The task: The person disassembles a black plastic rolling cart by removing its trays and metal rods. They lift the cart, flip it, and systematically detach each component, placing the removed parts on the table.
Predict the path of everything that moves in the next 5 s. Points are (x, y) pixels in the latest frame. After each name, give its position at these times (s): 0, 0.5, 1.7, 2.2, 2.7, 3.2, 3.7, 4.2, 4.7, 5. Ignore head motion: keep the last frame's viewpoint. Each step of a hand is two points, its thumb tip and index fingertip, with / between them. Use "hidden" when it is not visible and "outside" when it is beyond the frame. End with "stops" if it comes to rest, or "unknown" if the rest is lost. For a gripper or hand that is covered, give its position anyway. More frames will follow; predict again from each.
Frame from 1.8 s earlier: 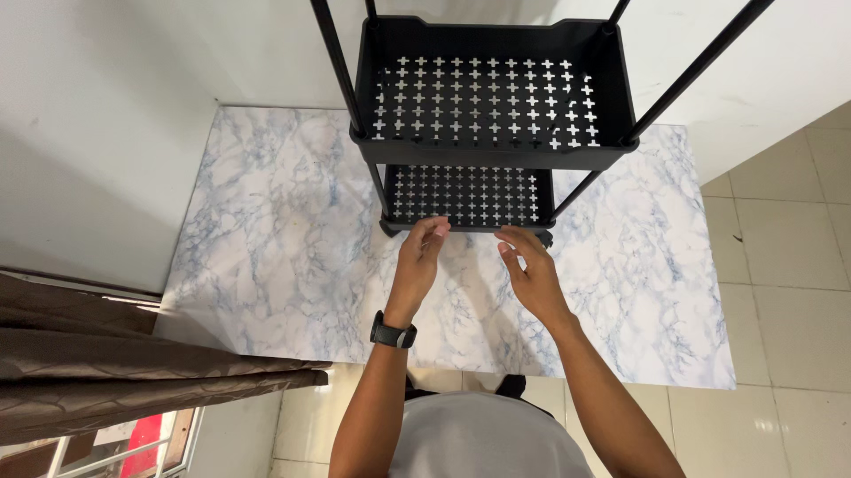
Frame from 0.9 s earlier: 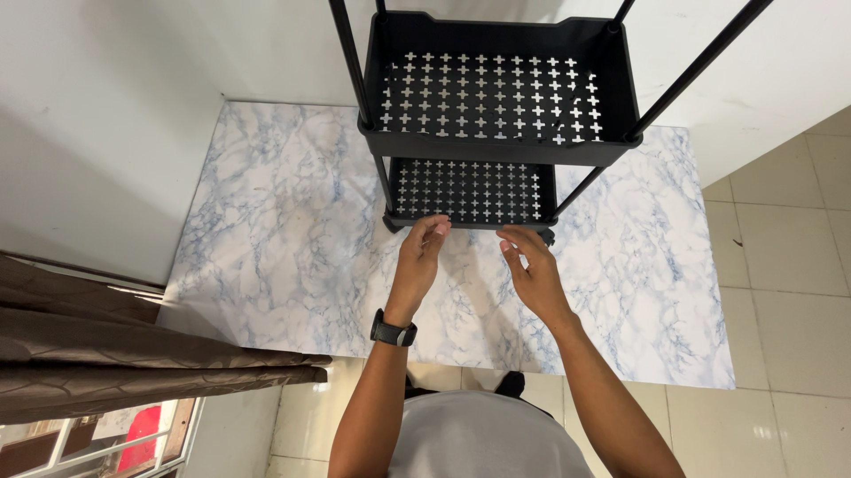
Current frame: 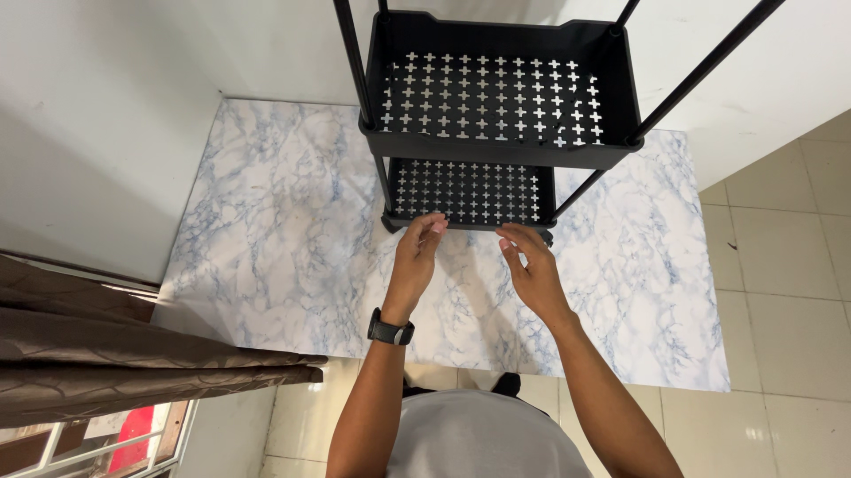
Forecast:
black plastic rolling cart: (493, 110) (493, 110) (502, 121) (526, 172) (514, 202) (513, 202) (479, 201) (454, 193) (435, 186) (426, 188)
left hand: (439, 227)/(444, 218) (436, 202)/(453, 216) (494, 145)/(461, 122) (496, 146)/(458, 132) (458, 190)/(424, 165) (439, 185)/(416, 170) (422, 182)/(395, 169) (398, 174)/(379, 168) (379, 158)/(361, 150) (370, 162)/(340, 147)
right hand: (503, 243)/(497, 231) (574, 207)/(594, 185) (775, 144)/(720, 163) (708, 271)/(653, 268) (558, 314)/(535, 320) (527, 302)/(507, 306) (499, 293)/(478, 297) (460, 280)/(441, 283) (431, 258)/(414, 275) (471, 274)/(458, 283)

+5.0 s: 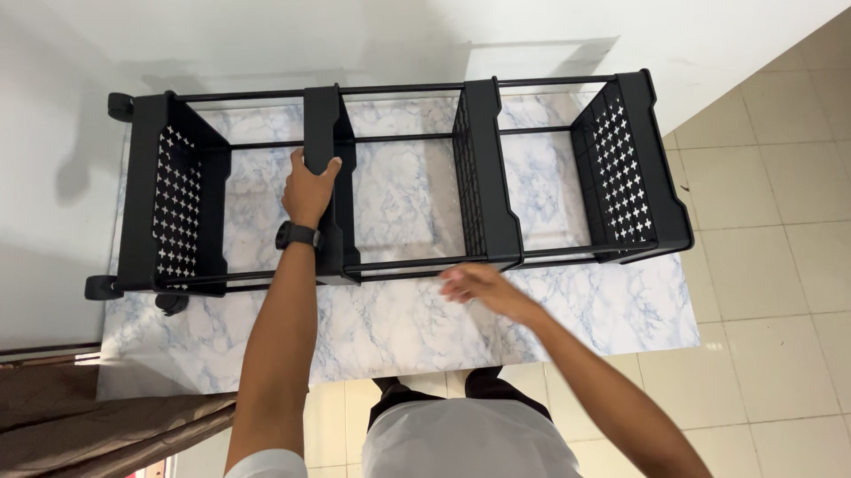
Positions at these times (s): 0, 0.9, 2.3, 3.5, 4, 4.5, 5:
black plastic rolling cart: (402, 183) (396, 182) (381, 188) (366, 181) stops
left hand: (339, 164)/(305, 151) (322, 204)/(294, 177) (285, 225)/(271, 208) (580, 251)/(570, 243) (585, 248)/(564, 245) stops
right hand: (457, 271)/(445, 280) (531, 213)/(537, 225) (626, 201)/(631, 189) (606, 194)/(602, 192) stops

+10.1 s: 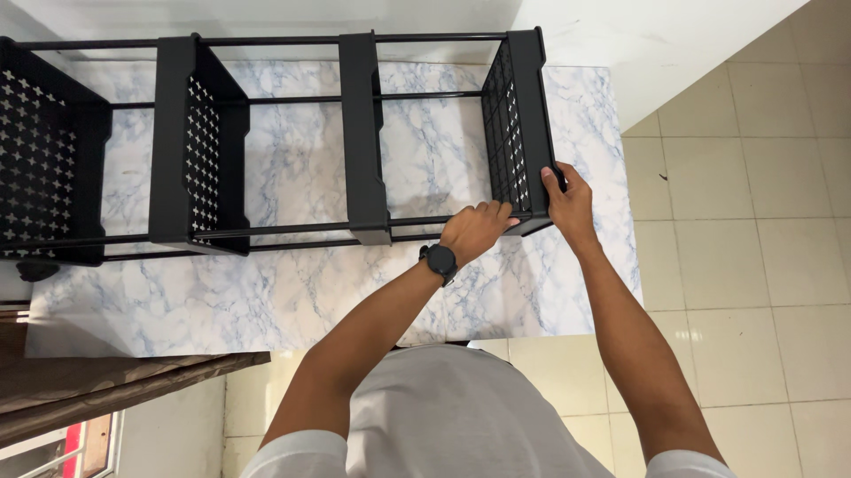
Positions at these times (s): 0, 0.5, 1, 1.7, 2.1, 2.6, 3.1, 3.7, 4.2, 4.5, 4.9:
left hand: (517, 222)/(497, 216) (516, 220)/(498, 220) (518, 224)/(508, 214) (498, 226)/(505, 208) (514, 222)/(499, 215) (515, 221)/(503, 212) (516, 222)/(497, 214) (507, 222)/(501, 207) (511, 215)/(491, 216) (507, 219)/(498, 209) (503, 220)/(486, 216)
right hand: (545, 169)/(546, 165) (547, 170)/(548, 166) (547, 171)/(547, 168) (552, 171)/(547, 186) stops

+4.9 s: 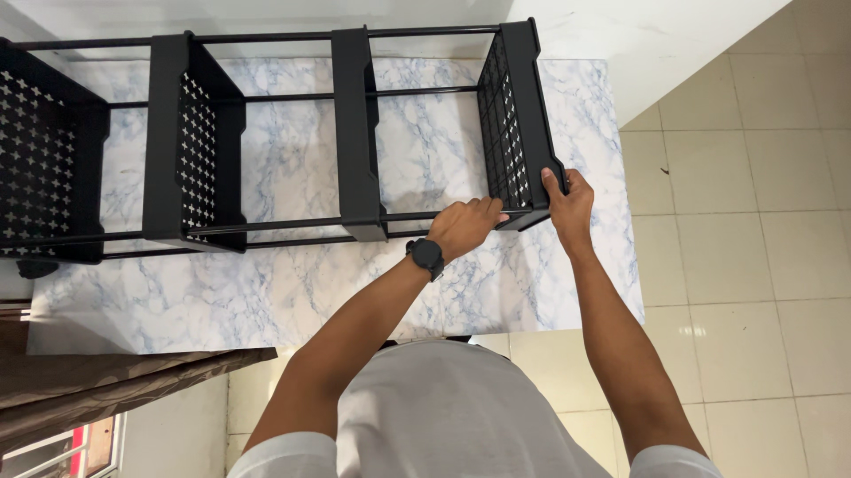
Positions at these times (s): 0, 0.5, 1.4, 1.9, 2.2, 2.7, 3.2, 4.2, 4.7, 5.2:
black plastic rolling cart: (283, 135) (282, 132) (281, 137) (273, 142) (274, 146) (275, 145) (273, 149) (284, 144) (298, 133) (302, 134)
left hand: (505, 218)/(488, 214) (503, 219)/(494, 209) (377, 156)/(338, 117) (374, 178)/(331, 139) (379, 195)/(335, 163) (388, 219)/(350, 190) (384, 222)/(346, 204) (406, 228)/(373, 220) (549, 177)/(567, 153) (566, 167)/(553, 158)
right hand: (547, 170)/(549, 183) (547, 170)/(548, 171) (561, 162)/(559, 191) (562, 189)/(555, 211) (556, 204)/(553, 211) (545, 216)/(549, 205) (531, 222)/(531, 217) (581, 195)/(579, 177) (618, 120)/(617, 105) (620, 126)/(619, 105)

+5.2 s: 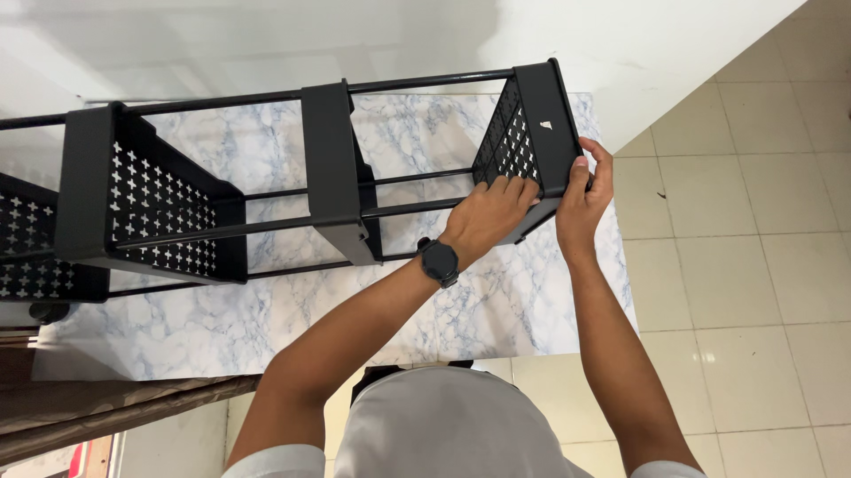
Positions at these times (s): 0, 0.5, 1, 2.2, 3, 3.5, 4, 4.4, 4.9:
left hand: (532, 201)/(519, 193) (542, 201)/(516, 203) (535, 200)/(508, 194) (531, 192)/(502, 201) (531, 199)/(513, 191) (531, 195)/(512, 191) (541, 204)/(527, 191) (544, 200)/(519, 202) (539, 202)/(523, 193)
right hand: (580, 160)/(578, 141) (578, 161)/(575, 140) (580, 158)/(579, 138) (585, 156)/(573, 174) stops

